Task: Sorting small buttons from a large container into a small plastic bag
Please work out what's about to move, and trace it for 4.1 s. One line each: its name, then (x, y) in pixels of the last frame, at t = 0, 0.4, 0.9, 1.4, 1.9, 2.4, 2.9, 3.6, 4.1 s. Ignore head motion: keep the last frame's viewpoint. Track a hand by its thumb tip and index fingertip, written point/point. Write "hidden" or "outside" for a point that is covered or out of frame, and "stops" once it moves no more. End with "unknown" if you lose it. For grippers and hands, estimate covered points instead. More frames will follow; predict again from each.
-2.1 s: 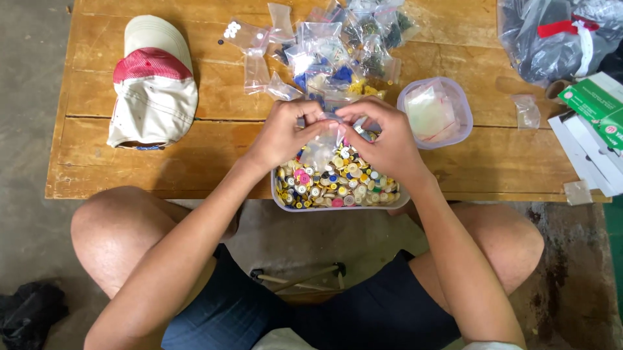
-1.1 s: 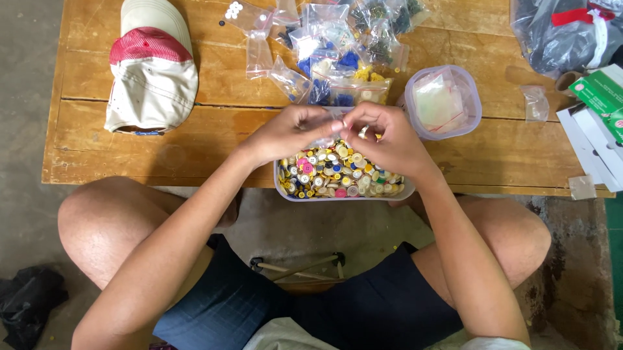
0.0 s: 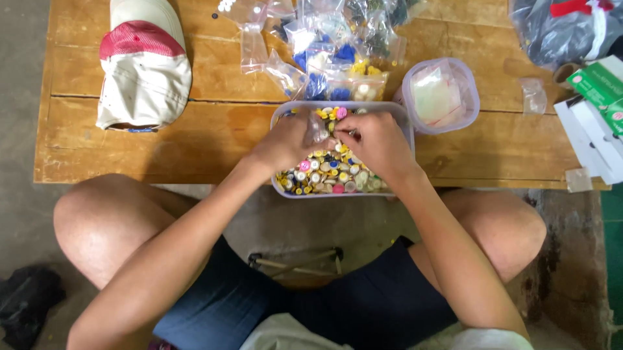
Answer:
small clear plastic zip bag: (316, 129) (320, 140) (313, 126) (310, 122) (310, 115) (313, 172) (303, 109) (309, 148) (326, 164)
left hand: (339, 144)/(314, 125) (322, 161)/(321, 137) (316, 132)/(318, 126) (318, 131)/(323, 129) (322, 124)/(323, 122) (335, 170)/(332, 167) (318, 99)/(325, 96) (334, 150)/(327, 133) (338, 181)/(342, 138)
right hand: (340, 134)/(336, 130) (343, 136)/(338, 135) (339, 142)/(327, 140) (336, 132)/(332, 125) (339, 129)/(330, 121) (325, 137)/(323, 127) (337, 135)/(339, 133) (326, 142)/(325, 134) (362, 148)/(358, 137)

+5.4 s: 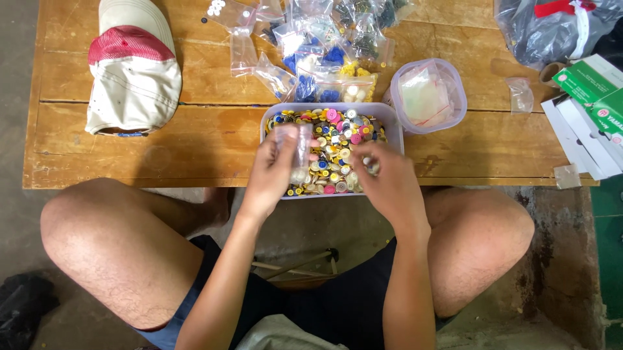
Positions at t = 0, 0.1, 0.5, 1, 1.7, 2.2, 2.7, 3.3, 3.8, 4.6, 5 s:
small clear plastic zip bag: (297, 151) (294, 152) (294, 151) (303, 166) (300, 158) (295, 155) (298, 159) (302, 174) (303, 172) (301, 165) (295, 155)
small bunch of white buttons: hidden hidden hidden hidden (324, 154) (322, 155) (321, 161) (312, 178) (317, 176) (321, 164) (326, 151)
left hand: (295, 133)/(308, 132) (288, 130)/(301, 131) (315, 154)/(306, 142) (308, 179)/(308, 163) (308, 160)/(314, 154) (315, 155)/(320, 146) (310, 162)/(316, 151) (300, 184)/(305, 176) (303, 182)/(310, 177) (306, 173)/(312, 166) (316, 157)/(323, 147)
right hand: (353, 159)/(350, 153) (345, 178)/(343, 172) (326, 171)/(320, 162) (326, 176)/(324, 166) (331, 156)/(324, 148) (325, 157)/(320, 144) (320, 164)/(319, 159) (318, 181)/(314, 175) (319, 180)/(312, 173) (324, 169)/(321, 158) (332, 156)/(328, 145)

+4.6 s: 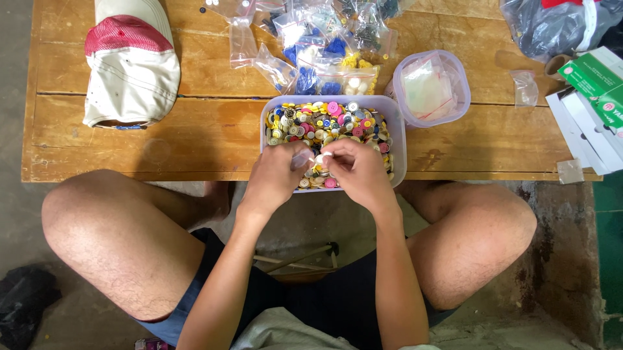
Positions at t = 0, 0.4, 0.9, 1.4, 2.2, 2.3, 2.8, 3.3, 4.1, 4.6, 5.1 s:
small clear plastic zip bag: (302, 158) (296, 148) (294, 147) (295, 146) (296, 149) (291, 146) (307, 153) (311, 156) (293, 138) (309, 151) (309, 153)
small bunch of white buttons: (322, 157) (327, 144) (328, 139) (328, 138) (326, 145) (330, 141) (345, 143) (342, 150) (338, 159) (331, 144) hidden
left hand: (307, 166)/(313, 160) (317, 150)/(324, 140) (320, 150)/(323, 136) (320, 148)/(325, 134) (329, 154)/(328, 131) (318, 141)/(319, 118) (328, 160)/(328, 141) (328, 169)/(325, 141) (309, 129)/(307, 118) (319, 164)/(321, 134) (323, 166)/(327, 135)
right hand: (326, 162)/(322, 151) (333, 149)/(330, 138) (333, 142)/(334, 131) (336, 142)/(337, 133) (331, 150)/(322, 134) (335, 150)/(323, 134) (347, 146)/(332, 130) (332, 154)/(318, 135) (337, 166)/(337, 156) (333, 153)/(331, 143) (336, 150)/(325, 139)

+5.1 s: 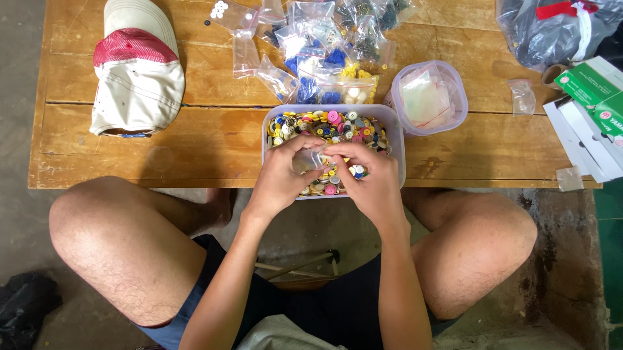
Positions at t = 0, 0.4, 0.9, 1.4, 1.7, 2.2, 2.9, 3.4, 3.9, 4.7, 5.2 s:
small clear plastic zip bag: (309, 160) (302, 156) (307, 156) (297, 151) hidden hidden hidden (305, 158) (306, 157) (305, 154) (302, 152)
white button: hidden hidden hidden hidden hidden (327, 154) (338, 159) (367, 145) (356, 138) (355, 135) (344, 137)
left hand: (322, 173)/(326, 143) (305, 137)/(310, 126) (310, 146)/(314, 146) (295, 135)/(306, 135) (300, 139)/(310, 141) (305, 141)/(317, 140) (314, 152)/(317, 137) (313, 162)/(316, 148) (317, 161)/(319, 147) (318, 150)/(319, 144) (320, 149)/(320, 147)
right hand: (334, 157)/(324, 147) (363, 154)/(367, 136) (328, 162)/(319, 145) (345, 154)/(336, 139) (325, 167)/(330, 159) (326, 161)/(330, 155) (334, 163)/(331, 154) (359, 144)/(357, 142) (341, 139)/(351, 133) (351, 135)/(353, 126) (344, 141)/(345, 135)

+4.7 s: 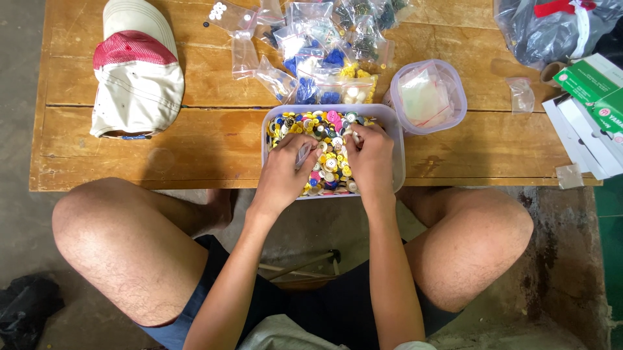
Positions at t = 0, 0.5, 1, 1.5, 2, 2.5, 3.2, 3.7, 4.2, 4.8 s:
small clear plastic zip bag: (304, 155) (301, 152) (312, 164) (315, 169) (314, 166) (297, 152) (291, 147) (310, 153) (308, 141) (300, 148)
white button: (354, 135) (343, 137) (322, 165) hidden hidden hidden hidden hidden hidden hidden
left hand: (317, 150)/(318, 144) (319, 149)/(319, 147) (325, 174)/(327, 158) (329, 182)/(331, 164) (332, 178)/(328, 159) (321, 146)/(312, 141) (298, 152)/(299, 142) (312, 157)/(318, 147) (315, 142)/(315, 134) (323, 142)/(325, 133)
right hand: (350, 135)/(352, 126) (342, 141)/(344, 135) (329, 165)/(319, 161) (321, 168)/(332, 168) (327, 164)/(319, 160) (340, 169)/(338, 156) (340, 144)/(335, 137) (330, 141)/(329, 136) (333, 142)/(333, 136) (327, 145)/(322, 131)

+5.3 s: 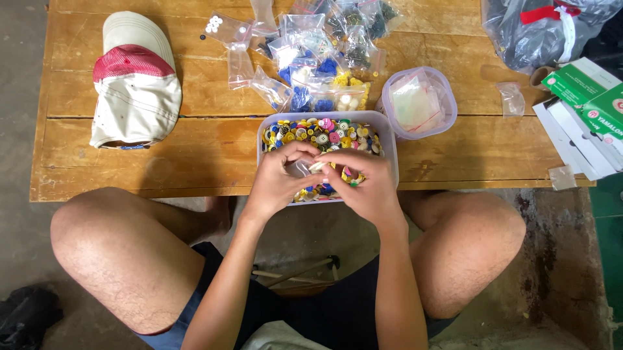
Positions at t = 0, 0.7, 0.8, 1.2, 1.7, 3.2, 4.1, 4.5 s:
small clear plastic zip bag: (301, 168) (279, 156) (275, 158) (256, 146) (279, 155) (297, 165) (305, 171) (298, 165)
left hand: (329, 178)/(322, 156) (274, 126)/(296, 132) (281, 132)/(290, 136) (276, 132)/(277, 130) (301, 153)/(297, 144) (310, 163)/(315, 157) (313, 178)/(317, 171) (317, 165)/(320, 159)
right hand: (324, 165)/(314, 157) (326, 147)/(321, 132) (323, 148)/(320, 136) (297, 188)/(287, 184) (337, 155)/(337, 156) (337, 158)/(333, 154) (337, 185)/(335, 177) (333, 165)/(330, 149)

